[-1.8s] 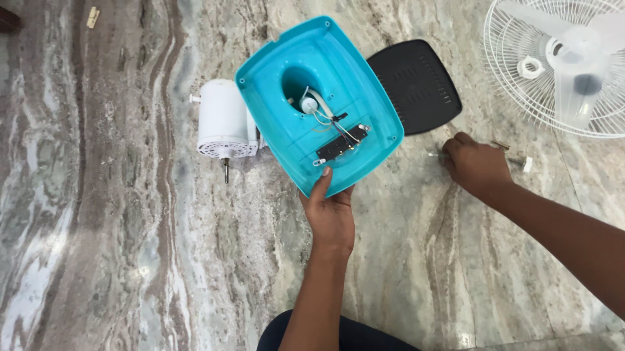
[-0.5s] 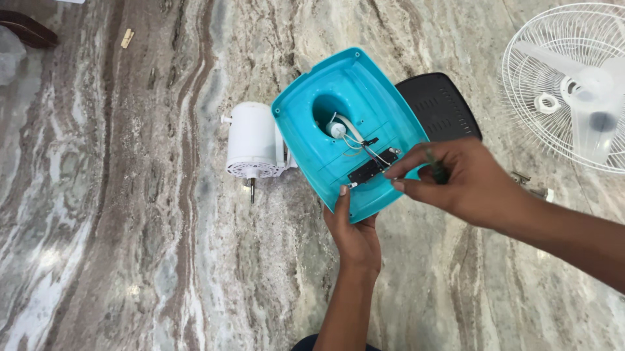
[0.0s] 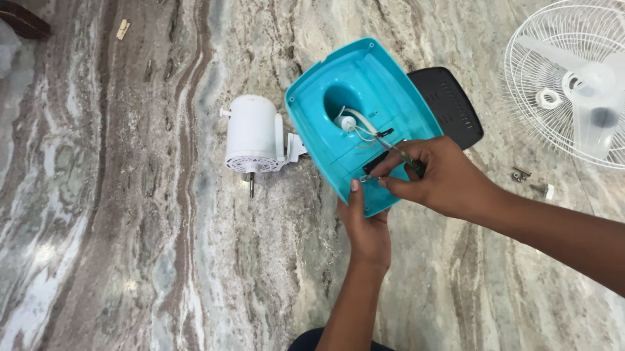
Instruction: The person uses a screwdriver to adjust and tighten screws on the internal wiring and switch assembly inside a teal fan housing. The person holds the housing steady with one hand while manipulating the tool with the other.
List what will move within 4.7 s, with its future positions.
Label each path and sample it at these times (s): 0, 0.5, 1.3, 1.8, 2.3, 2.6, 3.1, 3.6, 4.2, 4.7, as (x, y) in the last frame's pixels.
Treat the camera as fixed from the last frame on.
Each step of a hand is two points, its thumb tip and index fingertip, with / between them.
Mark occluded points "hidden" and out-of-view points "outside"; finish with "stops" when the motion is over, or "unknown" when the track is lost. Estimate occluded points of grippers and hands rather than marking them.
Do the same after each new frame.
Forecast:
green-handled screwdriver: (404, 157) (411, 166) (401, 175) (407, 174) (405, 174) (419, 175) (414, 162) (410, 168) (410, 172) (397, 171)
left hand: (353, 184)/(356, 163) (360, 183)/(367, 159) (364, 185)/(364, 159) (364, 182)/(364, 159) (364, 184)/(363, 157) (358, 183)/(361, 159) (359, 183)/(363, 159) (361, 182)/(365, 159) (363, 182)/(372, 159) (362, 182)/(363, 157)
right hand: (386, 185)/(379, 177) (389, 178)/(379, 171) (393, 184)/(381, 176) (389, 180)/(388, 173) (394, 184)/(387, 177) (395, 183)/(391, 171) (395, 182)/(385, 170) (389, 178)/(380, 173) (388, 181)/(379, 174) (389, 179)/(385, 171)

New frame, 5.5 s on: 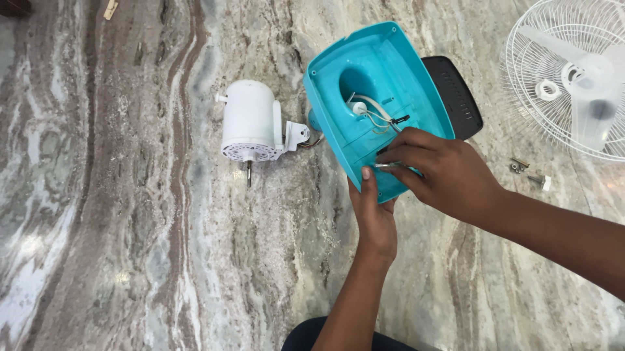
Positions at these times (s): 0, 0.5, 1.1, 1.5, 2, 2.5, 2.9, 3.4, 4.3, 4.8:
green-handled screwdriver: (398, 166) (414, 156) (418, 166) (407, 165) (397, 161) stops
right hand: (395, 174)/(384, 165) (399, 174)/(397, 144) (418, 176)/(409, 163) (415, 177)/(406, 162) (434, 183)/(409, 162) (429, 170)/(404, 154) (430, 166)/(419, 158) (441, 159)/(412, 149) (428, 166)/(415, 154) (415, 175)/(425, 164)

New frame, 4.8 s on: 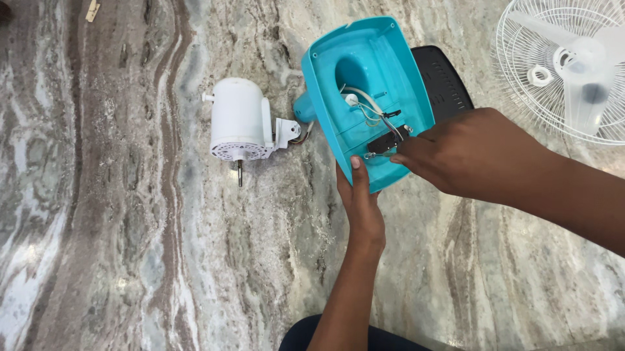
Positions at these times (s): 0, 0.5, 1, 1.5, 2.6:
right hand: (406, 168)/(417, 157) (414, 159)/(410, 144) (409, 167)/(408, 144) (401, 162)/(419, 147) (408, 168)/(410, 148)

